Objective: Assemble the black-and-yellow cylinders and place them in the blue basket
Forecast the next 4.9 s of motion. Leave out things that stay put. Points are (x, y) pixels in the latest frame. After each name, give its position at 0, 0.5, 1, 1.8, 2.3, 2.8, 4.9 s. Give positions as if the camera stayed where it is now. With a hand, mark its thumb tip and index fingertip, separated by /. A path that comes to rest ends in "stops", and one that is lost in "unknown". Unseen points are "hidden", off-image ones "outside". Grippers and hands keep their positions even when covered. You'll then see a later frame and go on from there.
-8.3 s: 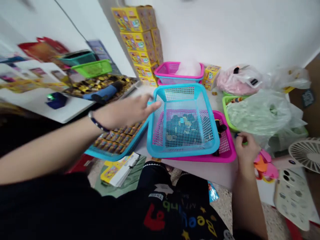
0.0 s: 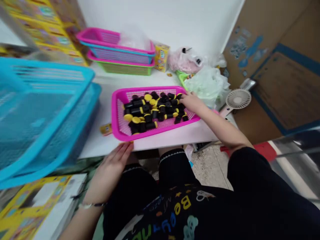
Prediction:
black cylinder with yellow cap: hidden (184, 120) (180, 132) (155, 155) (149, 163) (154, 165) (135, 193)
yellow printed label sleeve: hidden hidden hidden (146, 166) (142, 172) (146, 172) hidden
right hand: (183, 104)/(179, 107) (178, 122)/(179, 119) (171, 141)/(177, 133) (156, 155)/(163, 151) (150, 170)/(153, 164) (157, 171)/(150, 161) unknown

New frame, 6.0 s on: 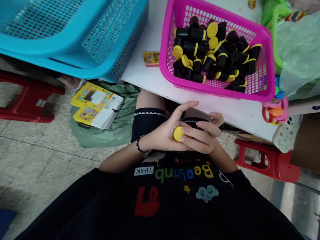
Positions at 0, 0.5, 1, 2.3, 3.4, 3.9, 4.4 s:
black cylinder with yellow cap: (179, 134) (180, 131) (177, 126) (177, 121) hidden hidden hidden
black cylinder with yellow cap: hidden hidden hidden hidden hidden (183, 59) (203, 56)
left hand: (193, 147)/(203, 105) (194, 144)/(200, 107) (190, 135)/(186, 108) (185, 127)/(182, 113) unknown
right hand: (181, 142)/(178, 143) (181, 134)/(176, 133) (175, 137)/(174, 129) (175, 133)/(171, 126) (225, 111)/(220, 112) (179, 67)/(179, 55) (199, 66)/(205, 54)

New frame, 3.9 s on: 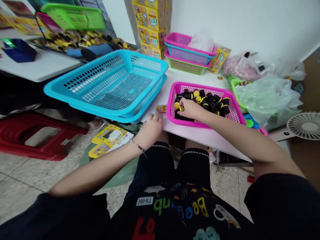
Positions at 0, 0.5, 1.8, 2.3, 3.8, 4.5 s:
black cylinder with yellow cap: (181, 108) (188, 108) (192, 131) (186, 140) (174, 145) (169, 151)
yellow printed label sleeve: (162, 109) (163, 109) (179, 144) (179, 144) (174, 155) hidden
left hand: (159, 124)/(163, 120) (161, 110)/(166, 110) (177, 146)/(182, 148) (180, 150)/(184, 143) (186, 154)/(176, 142) (183, 162)/(175, 144)
right hand: (178, 112)/(178, 106) (187, 113)/(190, 107) (195, 139)/(196, 128) (187, 149)/(185, 137) (175, 156)/(172, 138) (172, 164)/(167, 157)

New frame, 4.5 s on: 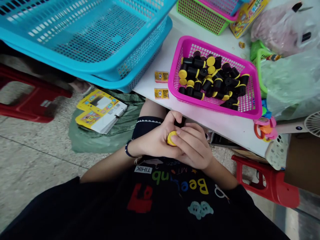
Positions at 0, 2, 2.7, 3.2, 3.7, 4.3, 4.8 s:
black cylinder with yellow cap: (173, 138) (102, 59) stops
black cylinder with yellow cap: hidden (184, 75) (198, 75) (196, 112) (203, 113) (199, 123) (192, 126)
yellow printed label sleeve: hidden (161, 93) (160, 97) (172, 115) (180, 123) (180, 129) (179, 129)
left hand: (187, 150)/(179, 127) outside (153, 105)/(156, 107) (172, 117)/(170, 116) (179, 123)/(182, 131) (178, 132)/(189, 120) (176, 134)/(187, 118)
right hand: (173, 149)/(167, 143) (189, 74)/(183, 73) (200, 81)/(193, 72) (199, 119)/(201, 112) (208, 120)/(208, 110) (207, 126)/(202, 115) (194, 130)/(191, 118)

